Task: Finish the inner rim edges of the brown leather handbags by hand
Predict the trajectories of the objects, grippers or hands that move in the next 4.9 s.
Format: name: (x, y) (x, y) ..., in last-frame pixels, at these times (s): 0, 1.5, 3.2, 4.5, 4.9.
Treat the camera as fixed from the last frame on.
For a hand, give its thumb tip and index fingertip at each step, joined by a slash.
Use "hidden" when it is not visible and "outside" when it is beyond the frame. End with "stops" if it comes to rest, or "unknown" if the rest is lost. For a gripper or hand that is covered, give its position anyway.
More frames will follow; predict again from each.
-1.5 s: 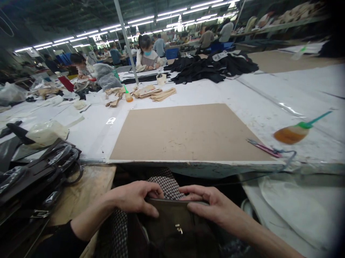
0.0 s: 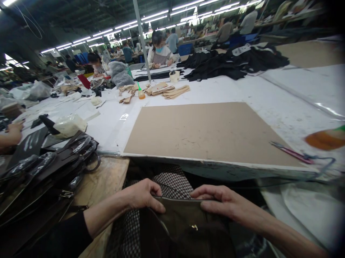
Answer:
brown leather handbag with olive lining: (184, 228) (174, 229) (189, 212) (172, 206) (168, 211)
left hand: (165, 214)/(158, 204) (152, 202)/(148, 209) (164, 215)/(166, 195) unknown
right hand: (200, 204)/(191, 200) (168, 202)/(167, 207) unknown

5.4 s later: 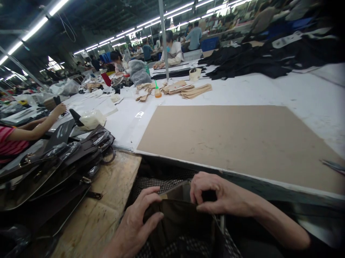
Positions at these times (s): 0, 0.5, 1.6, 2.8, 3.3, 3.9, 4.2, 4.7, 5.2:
brown leather handbag with olive lining: (184, 224) (185, 226) (185, 224) (187, 219) (185, 224) (173, 225) (158, 231) (167, 240) (165, 242)
left hand: (156, 213)/(161, 199) (157, 207)/(164, 204) (162, 211)/(168, 205) (162, 202)/(158, 193) (161, 207)/(154, 195) (149, 204)/(143, 193) (131, 199)/(127, 182) (143, 211)/(146, 211) (157, 196)/(158, 208)
right hand: (199, 211)/(204, 207) (200, 212)/(206, 209) (190, 191)/(195, 193) (189, 184)/(192, 186) (188, 186)/(191, 187) (179, 189)/(178, 194) (164, 196)/(165, 203) (170, 203)/(169, 207) (168, 204)/(167, 205)

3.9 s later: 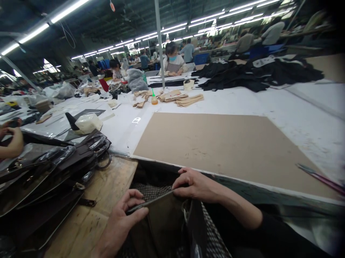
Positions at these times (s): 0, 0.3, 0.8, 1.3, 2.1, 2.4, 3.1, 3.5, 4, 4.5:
brown leather handbag with olive lining: (170, 226) (156, 231) (164, 241) (162, 243) (176, 234) (175, 229) (180, 219) (187, 235) (194, 218) (194, 213)
left hand: (147, 206)/(141, 196) (130, 202)/(125, 185) (141, 214)/(143, 214) (155, 198)/(155, 210) (178, 209)/(175, 193) (173, 201)/(172, 202) (167, 199)/(163, 192) (157, 213)/(158, 203) (185, 199)/(181, 191) (191, 196)/(187, 194)
right hand: (176, 191)/(174, 196) (162, 197)/(162, 204) (167, 205)/(166, 209) (165, 206)/(164, 207) (171, 197)/(174, 199) (180, 220)/(175, 191) (208, 217)/(204, 193) (229, 240)/(215, 223) (221, 206)/(207, 201) (216, 204)/(205, 198)

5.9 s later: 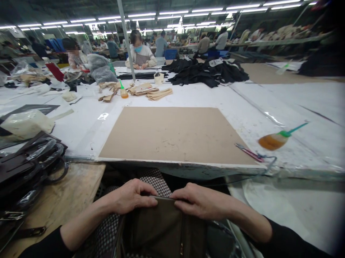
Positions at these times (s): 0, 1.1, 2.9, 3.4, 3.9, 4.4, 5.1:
brown leather handbag with olive lining: (162, 229) (149, 231) (136, 251) (150, 237) (153, 227) (167, 218) (172, 203)
left hand: (158, 203)/(157, 206) (139, 209)/(139, 207) (138, 229)/(145, 198) (147, 215)/(148, 210) (145, 203)/(149, 207) (158, 201)/(163, 191) (165, 189)/(168, 189)
right hand: (178, 206)/(180, 211) (147, 212)/(147, 207) outside/(166, 251) unknown

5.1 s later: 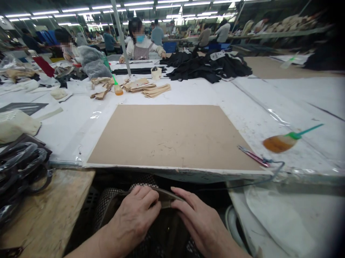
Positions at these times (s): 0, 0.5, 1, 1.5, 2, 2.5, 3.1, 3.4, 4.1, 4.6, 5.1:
brown leather handbag with olive lining: (164, 229) (158, 219) (160, 223) (160, 225) (160, 228) (159, 227) (157, 228) (157, 228) (152, 226) (150, 227) (143, 226)
left hand: (157, 210)/(161, 209) (155, 191)/(158, 190) (157, 192)/(158, 193) (158, 193)/(158, 198) (161, 206)/(161, 210) (155, 204)/(156, 212) (152, 207)/(145, 202) (153, 205)/(150, 207) (153, 196)/(147, 194) (152, 199)/(146, 197) (150, 198)/(146, 197)
right hand: (187, 212)/(173, 206) (178, 205)/(174, 206) (180, 212)/(175, 212) (181, 214)/(174, 214) (180, 213)/(170, 209) (176, 210)/(167, 204) (172, 209)/(168, 210) (172, 209)/(168, 211) (172, 207)/(171, 200) (171, 201)/(164, 205) (169, 203)/(164, 203)

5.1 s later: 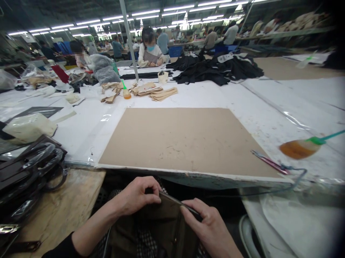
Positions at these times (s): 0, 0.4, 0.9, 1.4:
brown leather handbag with olive lining: (156, 229) (157, 230) (158, 241) (149, 244)
left hand: (162, 201)/(158, 200) (160, 198)/(155, 198) (157, 208)/(157, 192) (133, 217)/(138, 210)
right hand: (181, 207)/(176, 207) (180, 209)/(175, 209) (180, 212)/(166, 207) (162, 216)/(156, 216)

